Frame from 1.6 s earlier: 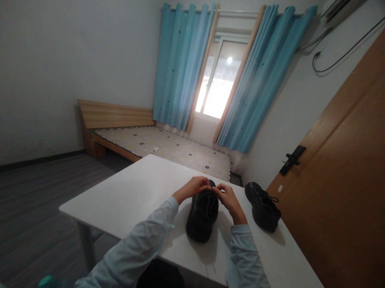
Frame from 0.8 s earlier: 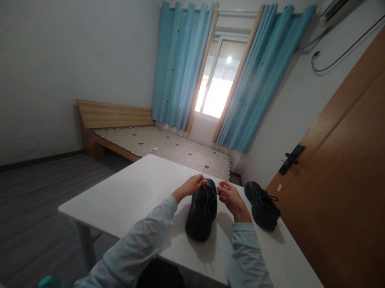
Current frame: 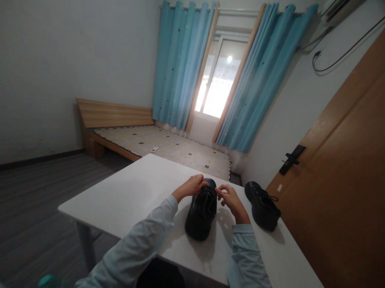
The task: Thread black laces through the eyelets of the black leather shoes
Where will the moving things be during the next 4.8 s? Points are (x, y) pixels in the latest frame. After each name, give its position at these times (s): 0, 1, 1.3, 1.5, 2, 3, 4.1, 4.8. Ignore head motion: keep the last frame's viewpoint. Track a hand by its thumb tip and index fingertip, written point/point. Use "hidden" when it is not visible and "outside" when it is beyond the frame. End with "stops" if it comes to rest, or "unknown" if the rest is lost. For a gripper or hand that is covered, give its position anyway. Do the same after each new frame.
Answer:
left hand: (207, 183)/(204, 186) (202, 185)/(200, 187) (208, 183)/(206, 182) (213, 187)/(210, 185) (212, 189)/(208, 189) (211, 189)/(207, 190) (200, 189)/(197, 191) (195, 194)/(193, 195)
right hand: (214, 189)/(218, 193) (215, 194)/(220, 196) (215, 187)/(218, 189) (212, 187)/(216, 191) (211, 188)/(216, 192) (215, 193)/(218, 193) (220, 198)/(219, 201) (219, 202)/(218, 204)

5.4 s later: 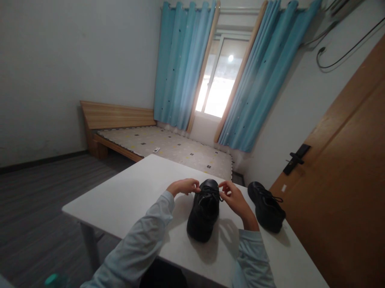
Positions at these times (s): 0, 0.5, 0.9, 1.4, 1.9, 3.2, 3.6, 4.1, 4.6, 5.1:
black shoelace: (209, 194) (202, 194) (202, 193) (203, 192) (202, 193) (206, 186) (208, 189) (213, 186) (213, 183) (208, 177)
left hand: (200, 191)/(197, 193) (200, 191)/(197, 192) (200, 191)/(198, 192) (200, 191)/(198, 192) (202, 191)/(198, 192) (210, 183)/(211, 181) (212, 186)/(212, 185) (216, 191)/(214, 189) (217, 185)/(212, 184) (212, 172)/(206, 173)
right hand: (221, 195)/(218, 190) (209, 203)/(203, 192) (207, 199)/(202, 195) (208, 198)/(202, 192) (206, 197)/(202, 196) (209, 187)/(210, 192) (209, 187)/(210, 192) (207, 189)/(211, 181) (203, 191)/(209, 183) (202, 191)/(208, 183)

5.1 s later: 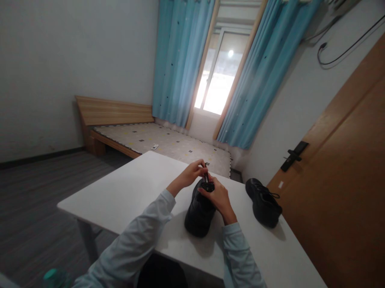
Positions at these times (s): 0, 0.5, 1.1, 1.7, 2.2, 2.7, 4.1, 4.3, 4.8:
black leather shoe: (200, 209) (200, 214) (204, 221) (200, 212) stops
black shoelace: (206, 174) (212, 181) (219, 190) (214, 162) (201, 174) (196, 181) (208, 188) (207, 189) (209, 184)
left hand: (210, 169)/(204, 170) (213, 179)/(210, 181) (216, 189)/(216, 194) (215, 160)/(215, 161) (199, 163)/(198, 164) (198, 175)/(192, 172) (207, 190)/(203, 191) (204, 191)/(202, 190) (208, 184)/(209, 182)
right hand: (200, 188)/(206, 179) (202, 189)/(206, 181) (206, 189)/(206, 182) (199, 189)/(205, 182) (200, 190)/(206, 183) (208, 181)/(205, 184) (211, 187)/(213, 187) (211, 187)/(212, 185) (210, 185)/(208, 183)

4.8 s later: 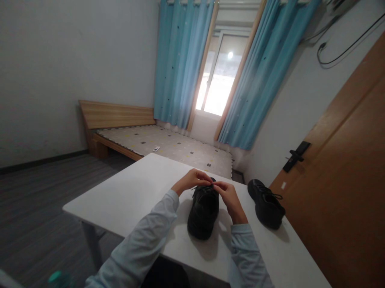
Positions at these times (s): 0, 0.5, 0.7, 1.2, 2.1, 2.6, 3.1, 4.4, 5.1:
black shoelace: (212, 185) (211, 185) (211, 184) (214, 181) (215, 180) (216, 180) (218, 182) (214, 185) (215, 192)
left hand: (211, 185)/(211, 183) (212, 187)/(211, 184) (213, 184)/(211, 182) (213, 188)/(210, 183) (214, 187)/(208, 185) (215, 189)/(212, 184) (214, 182)/(212, 181) (207, 168)/(207, 174) (207, 171)/(203, 175)
right hand: (212, 186)/(210, 184) (212, 184)/(209, 184) (211, 185)/(211, 183) (214, 182)/(217, 185) (216, 181)/(217, 184) (217, 182)/(219, 184) (221, 180)/(221, 183) (227, 179)/(228, 181) (226, 182)/(227, 185)

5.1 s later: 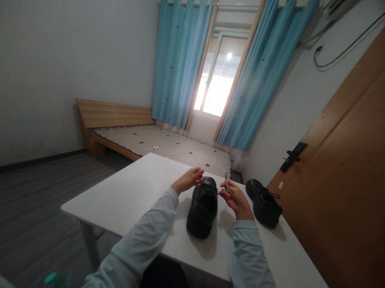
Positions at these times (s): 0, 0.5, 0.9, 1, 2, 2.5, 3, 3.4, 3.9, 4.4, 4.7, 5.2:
left hand: (206, 170)/(201, 175) (205, 172)/(199, 177) (208, 176)/(202, 179) (209, 183)/(204, 183) (205, 191)/(203, 189) (201, 189)/(203, 188) (201, 188)/(204, 185) (204, 181)/(206, 185) (207, 183)/(206, 182) (210, 185)/(209, 184) stops
right hand: (224, 181)/(226, 185) (223, 183)/(225, 187) (223, 181)/(224, 181) (221, 182)/(225, 178) (210, 191)/(216, 198) (211, 189)/(208, 195) (212, 188)/(207, 187) (214, 187)/(208, 185) stops

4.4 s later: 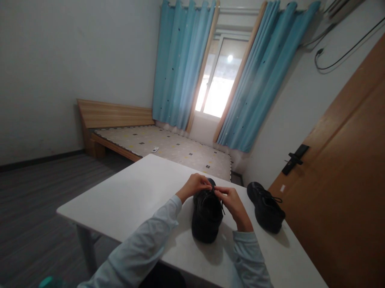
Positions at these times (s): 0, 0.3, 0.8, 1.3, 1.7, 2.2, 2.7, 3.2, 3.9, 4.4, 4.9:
left hand: (212, 189)/(211, 188) (213, 189)/(212, 189) (211, 189)/(212, 188) (211, 188)/(212, 189) (209, 188)/(208, 189) (207, 189)/(205, 191) (212, 191)/(204, 192) (210, 191)/(202, 194) (208, 194)/(199, 196) (206, 181)/(202, 188) (199, 183)/(199, 184)
right hand: (214, 191)/(210, 188) (213, 192)/(211, 187) (213, 190)/(212, 188) (217, 189)/(217, 191) (221, 190)/(219, 192) (222, 194)/(222, 197) (217, 192)/(222, 198) (219, 192)/(224, 203) (218, 196)/(224, 205) (221, 190)/(224, 196) (211, 196)/(212, 195)

